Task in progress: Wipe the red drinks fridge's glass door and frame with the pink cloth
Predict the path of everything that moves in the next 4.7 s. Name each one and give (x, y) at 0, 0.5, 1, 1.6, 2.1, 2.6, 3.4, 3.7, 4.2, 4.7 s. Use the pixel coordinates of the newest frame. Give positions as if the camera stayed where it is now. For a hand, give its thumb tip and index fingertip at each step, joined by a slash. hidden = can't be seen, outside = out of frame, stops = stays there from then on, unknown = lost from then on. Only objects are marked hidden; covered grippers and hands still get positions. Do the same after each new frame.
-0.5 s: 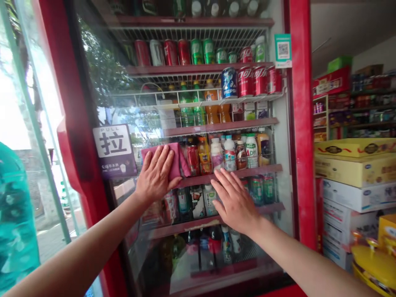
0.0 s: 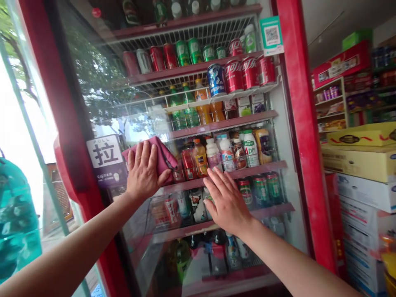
pink cloth: (149, 158) (207, 154) (164, 164) (207, 145) (239, 141) (214, 160) (257, 131) (275, 144) (254, 149) (279, 169)
left hand: (171, 171)/(155, 145) (224, 171)/(222, 145) (185, 182)/(180, 156) (223, 162)/(219, 136) (259, 159)/(260, 132) (234, 181)/(232, 153) (277, 148)/(277, 122) (294, 164)/(297, 138) (274, 167)/(274, 140) (299, 191)/(301, 166)
right hand: (207, 198)/(203, 180) (223, 196)/(218, 179) (229, 199)/(224, 180) (245, 202)/(241, 183) (251, 204)/(247, 184) (257, 207)/(251, 185) (278, 231)/(271, 207) (284, 231)/(278, 206) (288, 243)/(280, 215) (295, 271)/(286, 238)

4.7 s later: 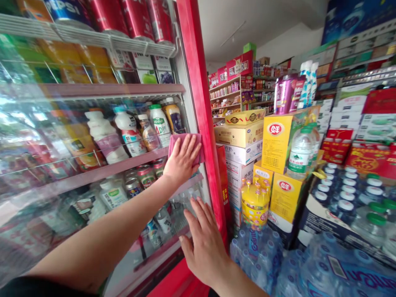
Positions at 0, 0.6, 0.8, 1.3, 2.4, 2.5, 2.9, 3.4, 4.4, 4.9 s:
pink cloth: (186, 149) (64, 133) (12, 142) (122, 188) (29, 212) (77, 189) (41, 162) (33, 224) outside outside
left hand: (200, 167)/(201, 145) (122, 153)/(94, 114) (100, 161)/(49, 123) (137, 201)/(131, 173) unknown
right hand: (187, 236)/(183, 212) (183, 244)/(179, 220) (171, 252)/(165, 228) (135, 218)/(127, 197) (20, 258)/outside (69, 224)/(40, 204) (16, 178)/(12, 137) (32, 263)/outside outside unknown

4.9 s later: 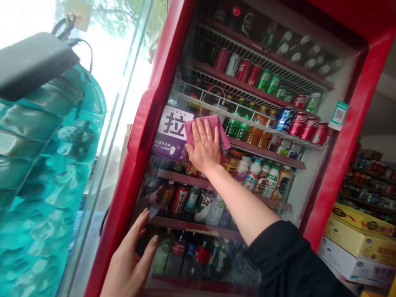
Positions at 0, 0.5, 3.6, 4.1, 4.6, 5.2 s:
pink cloth: (207, 133) (171, 192) (289, 229) outside outside outside
left hand: (156, 235)/(148, 211) (138, 248)/(134, 220) (197, 295)/(189, 268) outside outside outside
right hand: (187, 144)/(192, 123) (159, 214)/(149, 196) (280, 226)/(292, 219) outside outside outside

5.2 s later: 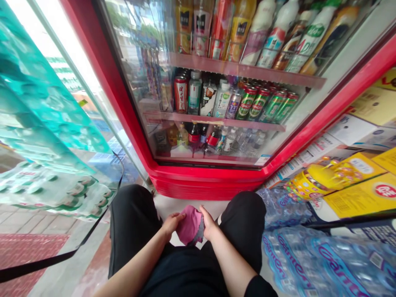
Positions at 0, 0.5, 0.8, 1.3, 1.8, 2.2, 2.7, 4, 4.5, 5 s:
pink cloth: (190, 225) (190, 224) (190, 225) (189, 226) (203, 204) (272, 168) (255, 175) (172, 172) (161, 172) (152, 171)
left hand: (185, 213)/(185, 218) (185, 211)/(184, 217) (185, 212)/(183, 218) (187, 212)/(184, 217) (185, 208)/(185, 214) (189, 208)/(189, 215) (192, 207)/(193, 215) (185, 213)/(188, 215) unknown
right hand: (198, 206)/(189, 213) (196, 206)/(190, 212) (193, 209)/(194, 215) (188, 216)/(188, 218) (208, 196)/(206, 199) (267, 171)/(270, 168) (242, 172)/(253, 170) (162, 183)/(165, 169) (150, 176)/(155, 166) (153, 168)/(153, 164)

